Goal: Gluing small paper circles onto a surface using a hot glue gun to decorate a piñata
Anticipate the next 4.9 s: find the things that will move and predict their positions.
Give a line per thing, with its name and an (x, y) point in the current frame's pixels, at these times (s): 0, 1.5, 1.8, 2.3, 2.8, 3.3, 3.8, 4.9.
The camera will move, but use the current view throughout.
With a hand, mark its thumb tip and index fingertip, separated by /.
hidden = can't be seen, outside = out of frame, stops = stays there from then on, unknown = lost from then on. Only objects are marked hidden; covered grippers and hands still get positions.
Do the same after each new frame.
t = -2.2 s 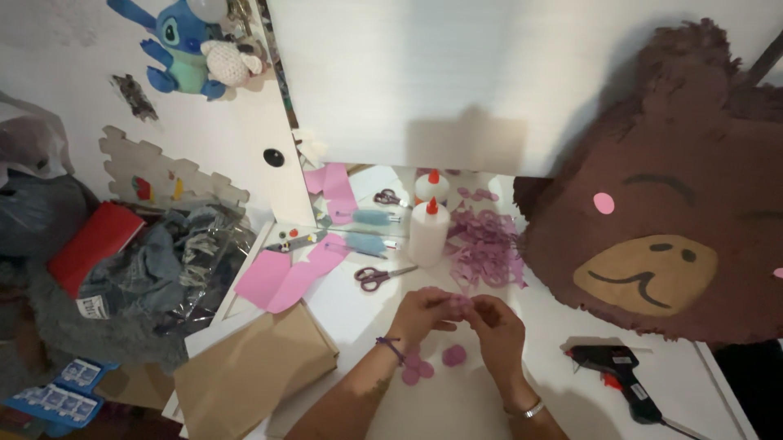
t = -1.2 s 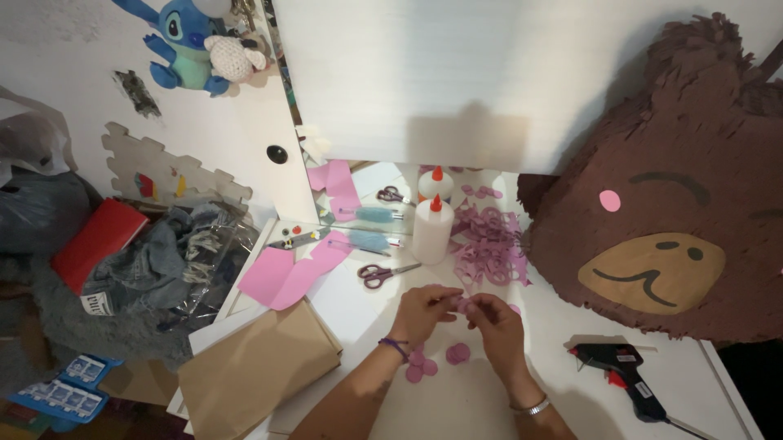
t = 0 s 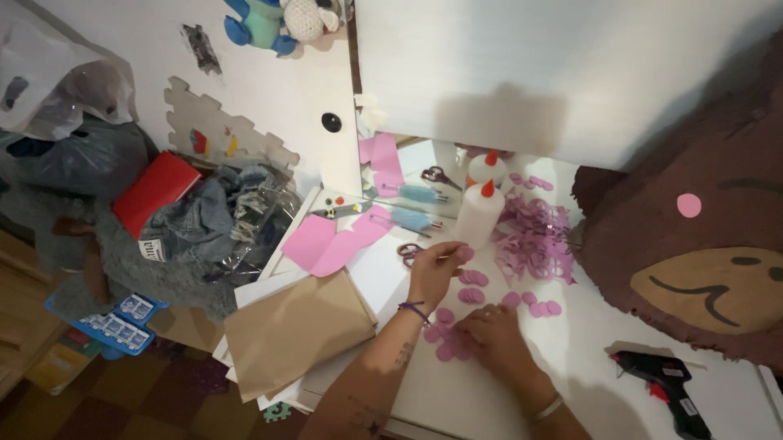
small stack of pink paper circles: (464, 253) (469, 258) (470, 258) (506, 294) (482, 280) (447, 291) hidden (464, 275)
left hand: (466, 250)/(468, 246) (469, 254)/(472, 256) (471, 254)/(472, 255) (506, 292)/(515, 279) (487, 277)/(491, 271) (444, 286)/(447, 282) (449, 322)/(450, 304) (464, 272)/(468, 274)
right hand: (459, 332)/(453, 332) (463, 366)/(472, 360) (463, 368)/(470, 358) (510, 299)/(519, 297) (515, 297)/(512, 289) (516, 299)/(516, 292) (486, 316)/(481, 306) (462, 343)/(446, 340)

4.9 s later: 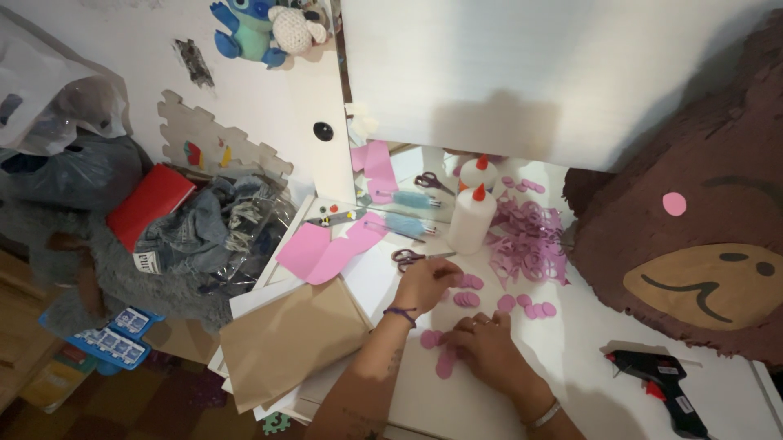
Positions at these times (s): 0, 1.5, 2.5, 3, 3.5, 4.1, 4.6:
small stack of pink paper circles: (456, 279) (480, 289) (468, 278) (468, 277) (466, 278) (479, 293) (464, 277)
left hand: (456, 275)/(460, 277) (486, 301)/(488, 295) (467, 274)/(470, 274) (465, 275)/(472, 277) (465, 275)/(468, 275) (475, 286)/(480, 284) (470, 272)/(468, 277)
right hand: (457, 346)/(441, 344) (487, 298)/(495, 299) (435, 348)/(444, 347) (436, 347)/(446, 347) (436, 346)/(451, 348) (478, 300)/(487, 300) (453, 346)/(447, 331)

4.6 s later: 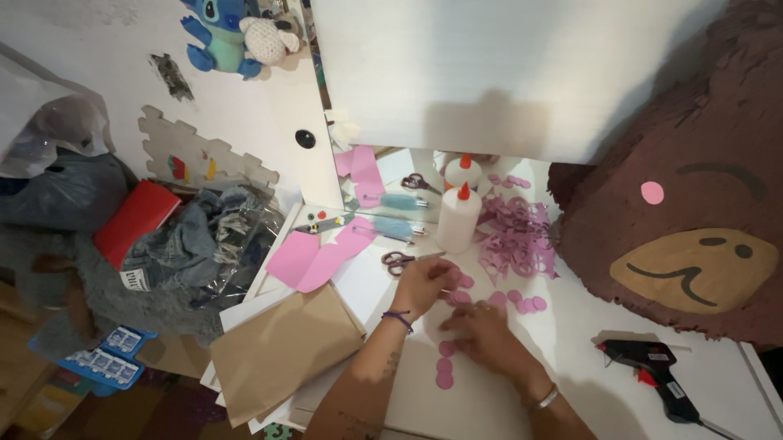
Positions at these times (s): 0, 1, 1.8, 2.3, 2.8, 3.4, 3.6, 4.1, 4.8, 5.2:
small stack of pink paper circles: (453, 276) (456, 278) (480, 292) (439, 295) (437, 326) stops
pink paper circle: (538, 303) (538, 303) (538, 303) (538, 303) (538, 303) (538, 303) (538, 303) (538, 303) (540, 306) (525, 323)
left hand: (459, 271)/(457, 276) (457, 275)/(464, 268) (475, 294)/(481, 278) (435, 300)/(447, 289) (433, 320)/(437, 308) (457, 284)/(458, 289) (451, 285)/(444, 294) (448, 280)/(443, 275) stops
right hand: (447, 346)/(440, 331) (452, 352)/(445, 350) (478, 289)/(483, 282) (531, 285)/(533, 275) (549, 308)/(554, 300) (509, 333)/(507, 313) (490, 353)/(490, 330) (547, 308)/(551, 299) (541, 307)/(541, 300) (537, 323)/(526, 314)

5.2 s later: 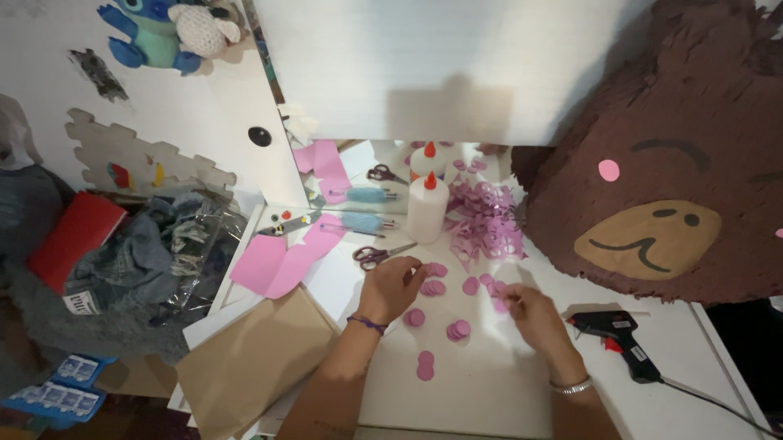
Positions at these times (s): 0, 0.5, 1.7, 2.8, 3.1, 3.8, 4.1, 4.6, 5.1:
pink paper circle: (426, 358) (426, 358) (426, 358) (427, 365) (438, 365) (509, 321) (516, 319) (507, 316) (507, 316)
pink paper circle: (500, 304) (497, 325) stops
left hand: (426, 271)/(421, 269) (423, 267)/(418, 278) (413, 327)/(421, 307) (413, 325)/(422, 311) (412, 323)/(422, 310) (419, 319)/(424, 305) (417, 318)/(423, 303) (421, 298)/(417, 293) (416, 284)/(414, 286)
right hand: (511, 304)/(500, 295) (469, 333)/(465, 315) (502, 326)/(497, 309) (427, 375)/(424, 363) (437, 374)/(438, 367) (509, 319)/(511, 317) (522, 316)/(516, 314) (531, 301)/(522, 301) (417, 387)/(409, 377)

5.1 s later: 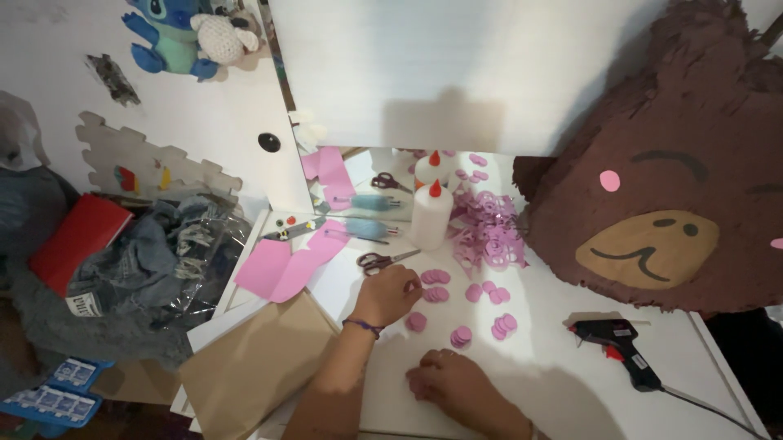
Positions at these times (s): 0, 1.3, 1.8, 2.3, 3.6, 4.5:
left hand: (417, 289)/(416, 291) (407, 288)/(409, 277) (408, 288)/(409, 285) (489, 320)/(489, 314) (411, 261)/(408, 264) (409, 259)/(405, 261)
right hand: (418, 392)/(410, 382) (505, 304)/(503, 301) (518, 296)/(519, 286) (550, 286)/(548, 280) (529, 294)/(520, 285) (516, 291)/(509, 273)

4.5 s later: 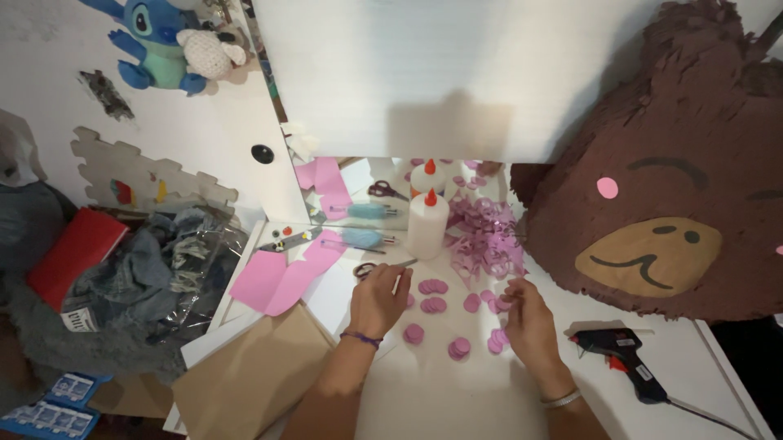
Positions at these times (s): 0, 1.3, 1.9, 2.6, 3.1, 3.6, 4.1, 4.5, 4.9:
left hand: (406, 273)/(403, 274) (414, 329)/(416, 293) (405, 300)/(408, 300) (402, 298)/(408, 298) (406, 298)/(412, 292) (426, 296)/(420, 301) (515, 339)/(512, 318) (498, 347)/(496, 324) (493, 343)/(497, 324)
right hand: (517, 303)/(510, 285) (464, 332)/(475, 297) (459, 330)/(453, 303) (517, 304)/(497, 292) (669, 360)/(707, 362) (650, 377)/(655, 364) (612, 361)/(649, 350) (607, 363)/(644, 347) (608, 358)/(645, 344)

